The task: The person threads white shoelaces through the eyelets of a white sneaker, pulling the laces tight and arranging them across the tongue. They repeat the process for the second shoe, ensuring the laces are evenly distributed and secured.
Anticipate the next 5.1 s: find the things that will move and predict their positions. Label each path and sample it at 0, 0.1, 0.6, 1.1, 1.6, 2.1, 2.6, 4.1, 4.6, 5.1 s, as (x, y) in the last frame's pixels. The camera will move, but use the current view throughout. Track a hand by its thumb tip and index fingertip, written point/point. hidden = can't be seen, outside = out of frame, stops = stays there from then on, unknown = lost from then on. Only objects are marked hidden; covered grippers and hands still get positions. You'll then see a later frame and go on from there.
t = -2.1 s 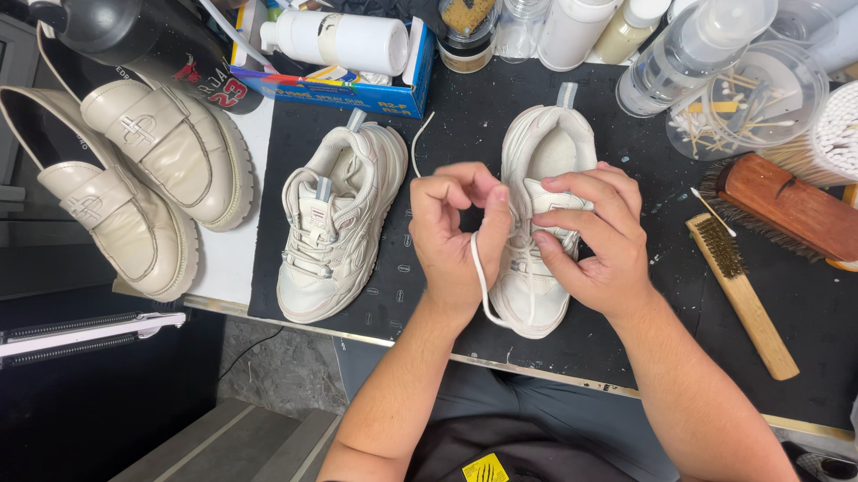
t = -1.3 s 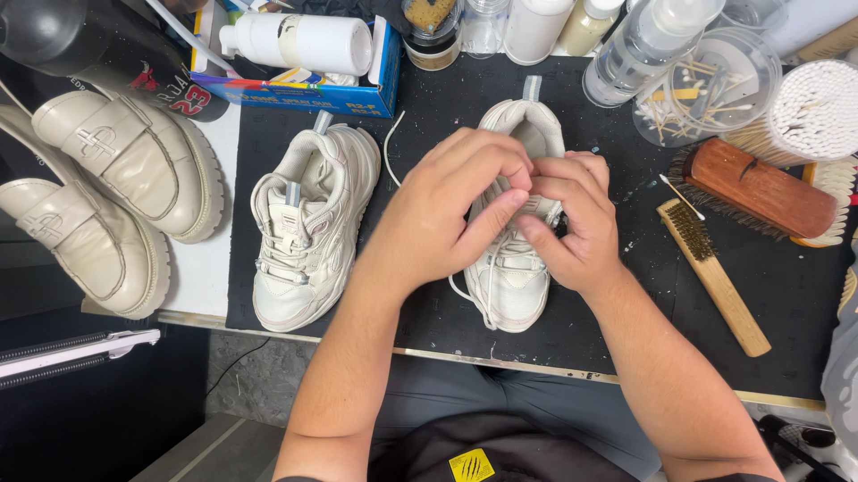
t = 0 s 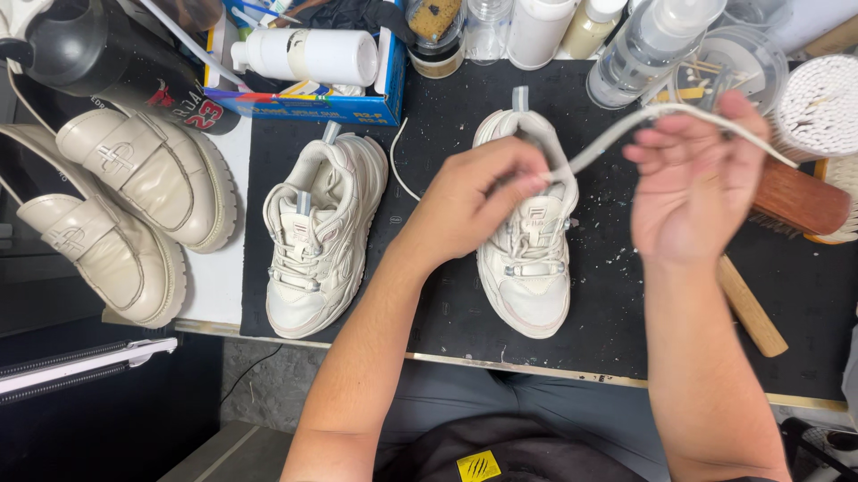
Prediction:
white sneaker: (526, 222) (526, 222) (505, 214) (505, 214) (504, 223) stops
white shoelace: (576, 163) (525, 125) (515, 89) (510, 190) (476, 200) (489, 245) (467, 281) (498, 256) (502, 257) (506, 260)
left hand: (536, 186)/(535, 176) (515, 148)/(518, 144) (511, 112)/(513, 99) (509, 203)/(508, 190) (492, 199)/(490, 193) (431, 215)/(434, 188) (429, 268)/(417, 258) (482, 260)/(482, 243) (491, 252)/(494, 219) (493, 251)/(476, 171)
right hand: (714, 151)/(712, 118) (605, 191)/(627, 135) (530, 220)/(523, 188) (524, 215)/(532, 190) (524, 220)/(535, 200) (531, 217)/(551, 176) (537, 217)/(557, 177) (529, 226)/(535, 185) (528, 227)/(534, 185) (529, 241)/(533, 191)

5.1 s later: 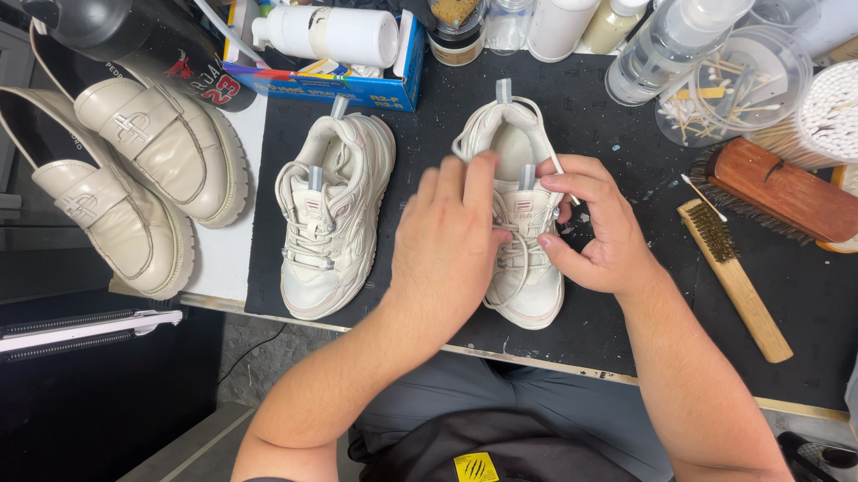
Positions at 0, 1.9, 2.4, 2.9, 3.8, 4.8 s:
white shoelace: (520, 249) (629, 207) (631, 215) (632, 220) (558, 235) (561, 231)
left hand: (505, 242)/(495, 158) (551, 196)/(563, 153) (549, 197)/(563, 155) (546, 201)/(562, 154) (550, 222)/(568, 196) (562, 213)/(564, 200)
right hand: (541, 235)/(550, 182) (827, 151)/(790, 151) unknown

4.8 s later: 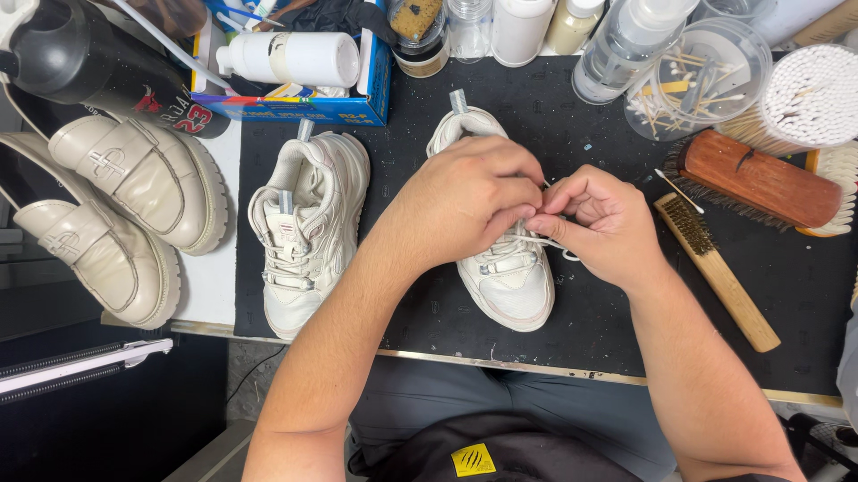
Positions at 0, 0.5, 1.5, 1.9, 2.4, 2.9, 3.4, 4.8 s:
white sneaker: (493, 218) (497, 217) (488, 217) (497, 217) (497, 215) (490, 211) (489, 210) (538, 237)
white shoelace: (532, 236) (530, 231) (432, 191) (505, 212) (485, 161) (460, 130) (448, 137) (484, 244)
left hand: (530, 218)/(531, 205) (528, 211)/(527, 198) (237, 74)/(248, 91) (490, 219)/(474, 198) (418, 121)/(403, 122) (394, 55)/(382, 63) (363, 75)/(352, 76) (403, 301)/(404, 276)
right hand: (539, 225)/(556, 212) (535, 220)/(544, 205) (524, 255)/(525, 208) (507, 268)/(544, 202) (507, 264)/(543, 212) (507, 260)/(542, 219) (512, 233)/(530, 184) (596, 171)/(610, 159)

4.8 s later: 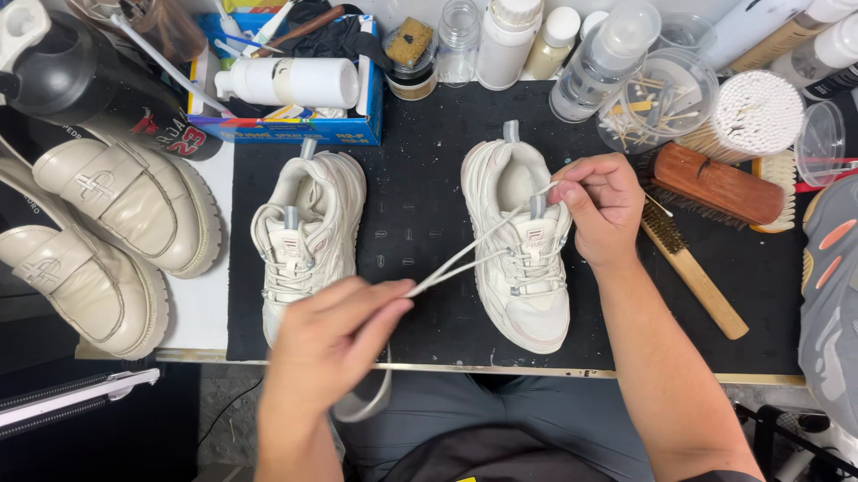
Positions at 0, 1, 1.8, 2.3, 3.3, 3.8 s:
white shoelace: (469, 257) (561, 174) (538, 187) (535, 186) (514, 213) (515, 248)
left hand: (403, 309)/(403, 285) (537, 169)/(534, 157) (520, 211)/(513, 195) (517, 196)/(499, 195) (502, 224)/(506, 187) (341, 267)/(215, 236)
right hand: (565, 186)/(577, 176) (612, 173)/(621, 136) (553, 229)/(536, 211) (544, 226)/(574, 158) (540, 224)/(540, 189) (518, 238)/(529, 215)

